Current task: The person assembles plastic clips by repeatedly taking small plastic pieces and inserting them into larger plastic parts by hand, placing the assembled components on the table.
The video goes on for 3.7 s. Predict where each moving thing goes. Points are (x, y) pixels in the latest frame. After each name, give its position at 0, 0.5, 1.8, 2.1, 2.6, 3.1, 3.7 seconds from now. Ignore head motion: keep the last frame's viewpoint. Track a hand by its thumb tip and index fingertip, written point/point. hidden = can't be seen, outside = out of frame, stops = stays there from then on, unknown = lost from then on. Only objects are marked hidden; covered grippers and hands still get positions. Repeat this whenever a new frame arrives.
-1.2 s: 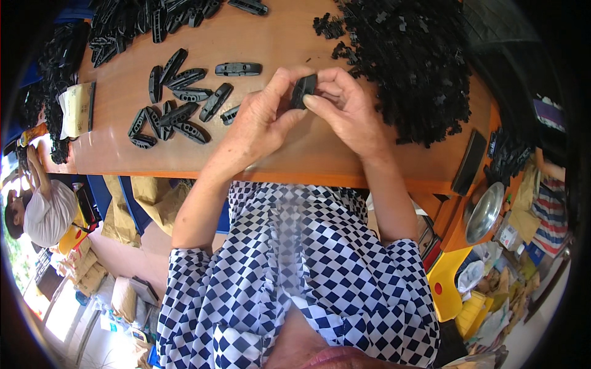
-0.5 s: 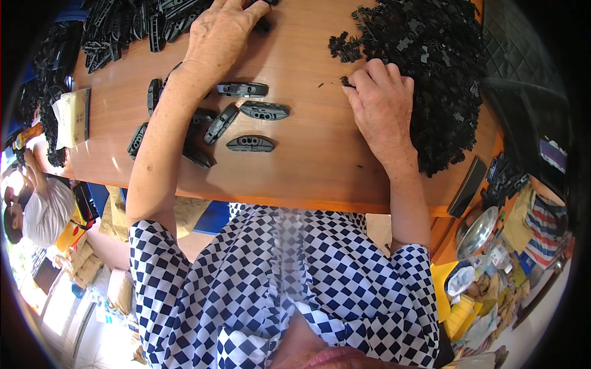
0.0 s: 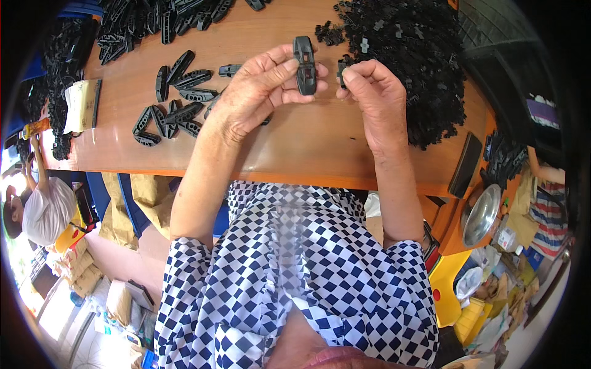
black oblong plastic clip: (305, 65) (329, 85) (312, 95) (289, 116) (289, 116) hidden hidden
black oblong plastic clip: (255, 3) (255, 3) (255, 3) (255, 3) (253, 10) (320, 69) (343, 89)
small black plastic insert: (343, 75) (342, 90) hidden hidden hidden hidden hidden
small black plastic insert: hidden hidden hidden hidden hidden (355, 79) (345, 93)
left hand: (294, 59)/(312, 51) (317, 79)/(335, 69) (305, 112)/(322, 74) (262, 52)/(281, 32) (243, 16)/(251, 3) (316, 55)/(318, 57) (345, 105)/(337, 63)
right hand: (344, 73)/(343, 74) (347, 90)/(344, 91) (332, 87)/(337, 72) (361, 78)/(364, 75) (358, 70)/(357, 69) (360, 80)/(358, 77) (349, 95)/(348, 93)

